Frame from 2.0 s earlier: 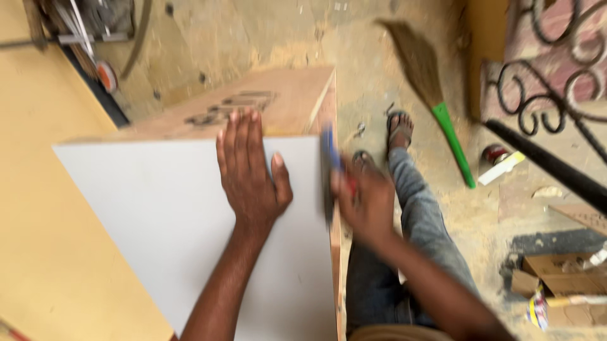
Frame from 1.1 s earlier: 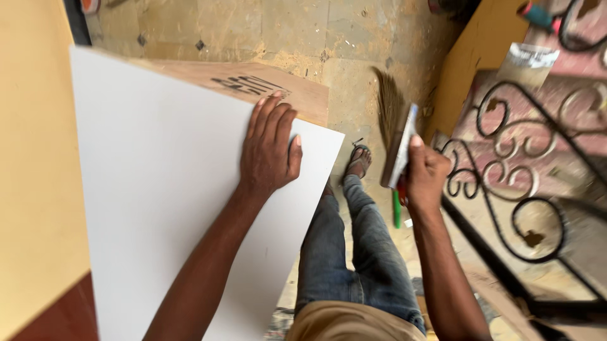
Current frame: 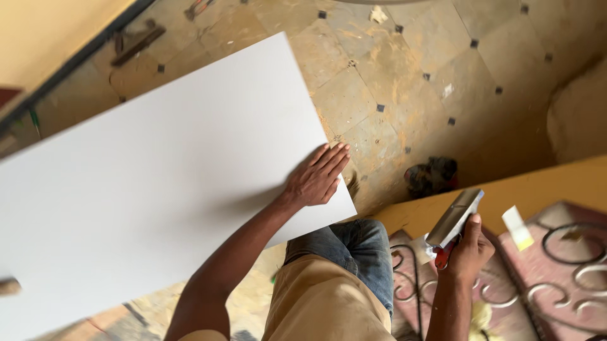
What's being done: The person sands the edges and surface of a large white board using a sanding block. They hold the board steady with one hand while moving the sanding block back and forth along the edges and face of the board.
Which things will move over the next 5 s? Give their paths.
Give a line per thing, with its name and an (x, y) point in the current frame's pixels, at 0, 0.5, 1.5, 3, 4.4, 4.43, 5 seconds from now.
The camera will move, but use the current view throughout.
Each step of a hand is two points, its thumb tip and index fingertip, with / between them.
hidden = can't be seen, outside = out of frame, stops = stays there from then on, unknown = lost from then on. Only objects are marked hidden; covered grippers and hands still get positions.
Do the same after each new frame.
blue and red metal hand plane: (453, 223) (459, 204) (507, 167) (366, 220) (354, 203) (359, 207) (339, 159)
left hand: (339, 179)/(345, 153) (323, 167)/(307, 143) (325, 242)/(303, 227) (312, 170)/(301, 150) stops
right hand: (476, 215)/(452, 223) (481, 192)/(458, 205) (528, 153)/(509, 176) (366, 222)/(364, 210) (359, 210)/(358, 194) (361, 212)/(360, 196) (342, 163)/(342, 159)

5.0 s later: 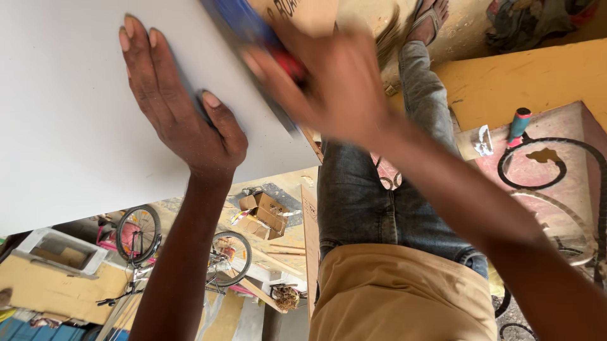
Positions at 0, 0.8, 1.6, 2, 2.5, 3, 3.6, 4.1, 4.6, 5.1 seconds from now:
blue and red metal hand plane: (261, 49) (323, 168) (239, 28) (206, 17) (280, 101) (303, 135) (259, 65) (314, 151) (302, 131) (301, 141)
right hand: (262, 66)/(274, 43) (319, 182)/(325, 138) (255, 73)/(272, 33) (224, 58)/(235, 11) (281, 125)/(294, 80) (309, 166)/(320, 120) (264, 99)/(282, 64) (312, 175)/(319, 124) (302, 152)/(312, 109) (291, 148)/(299, 103)

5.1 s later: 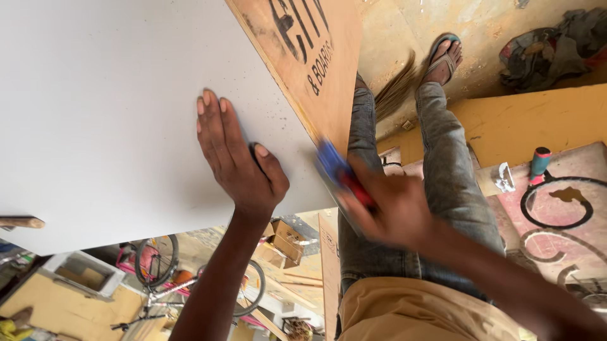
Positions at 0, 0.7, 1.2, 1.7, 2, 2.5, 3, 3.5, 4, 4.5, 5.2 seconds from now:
blue and red metal hand plane: (341, 180) (352, 190) (359, 203) (360, 207) (335, 160) (393, 147) (352, 193) (338, 180) (331, 158) (314, 133) (339, 179)
right hand: (333, 185)/(341, 148) (350, 206)/(359, 169) (355, 215)/(364, 177) (357, 226)/(369, 189) (336, 174)/(348, 142) (399, 156)/(385, 148) (347, 213)/(361, 176) (336, 201)/(353, 160) (332, 182)/(344, 144) (316, 160)/(327, 131) (337, 196)/(348, 157)

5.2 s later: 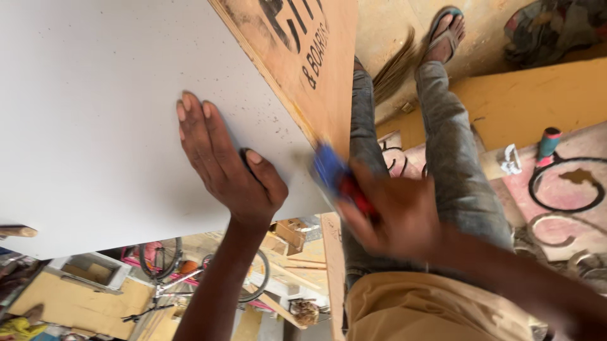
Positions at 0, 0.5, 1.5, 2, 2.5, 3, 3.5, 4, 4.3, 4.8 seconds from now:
blue and red metal hand plane: (340, 183) (348, 185) (514, 149) (462, 181) (455, 180) (365, 207) (351, 208) (356, 214) (352, 203) (343, 209)
left hand: (245, 145)/(205, 102) (248, 145)/(208, 102) (405, 296)/(420, 280) (354, 202)/(319, 170) (356, 218)/(345, 192) (259, 161)/(217, 138) (255, 166)/(215, 138) (256, 166)/(218, 137) (253, 160)/(213, 136) (253, 166)/(211, 137)
right hand: (338, 202)/(348, 158) (342, 203)/(352, 159) (554, 133)/(535, 173) (483, 173)/(483, 203) (473, 177)/(474, 205) (365, 218)/(368, 185) (345, 216)/(350, 181) (352, 222)/(363, 188) (350, 211)/(356, 178) (337, 213)/(342, 175)

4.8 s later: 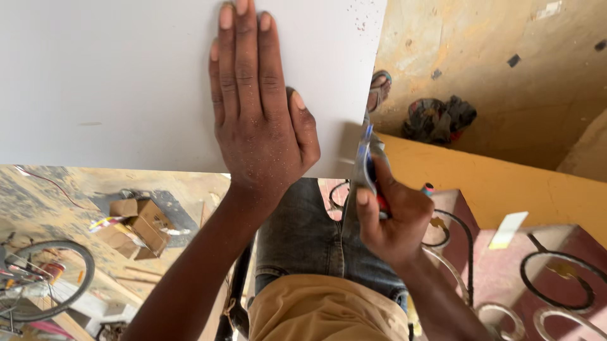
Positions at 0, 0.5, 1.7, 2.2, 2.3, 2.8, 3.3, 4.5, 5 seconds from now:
blue and red metal hand plane: (365, 177) (372, 146) (429, 132) (365, 173) (362, 185) (361, 176) (367, 141) (542, 249) outside
left hand: (288, 87)/(258, 18) (288, 92)/(262, 23) (352, 230)/(360, 214) (328, 188)/(320, 150) (331, 185)/(324, 150) (334, 188)/(329, 153) (327, 179)/(321, 144) (311, 213)/(312, 181) (324, 205)/(306, 164)
right hand: (362, 178)/(373, 142) (378, 134)/(378, 104) (455, 124)/(433, 161) (375, 180)/(366, 157) (365, 193)/(370, 164) (360, 183)/(367, 154) (369, 172)/(376, 146) (595, 254)/(535, 264) outside

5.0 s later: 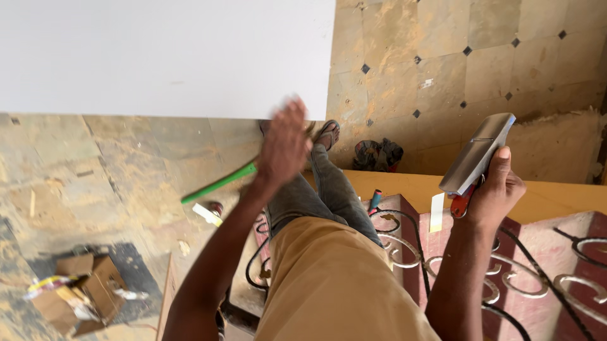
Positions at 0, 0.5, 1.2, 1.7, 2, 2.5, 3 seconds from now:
blue and red metal hand plane: (477, 156) (506, 184) (514, 188) (510, 193) (509, 190) (493, 171) (557, 164)
left hand: (308, 135)/(297, 105) (282, 118)/(284, 115) (280, 139)/(258, 110) (336, 98)/(311, 62) (329, 107)/(315, 72) (339, 164)/(344, 141) (298, 82)/(278, 49)
right hand: (508, 154)/(474, 165) (545, 180)/(504, 187) (549, 188)/(510, 207) (543, 192)/(502, 204) (539, 191)/(504, 200) (520, 168)/(491, 187) (593, 163)/(563, 160)

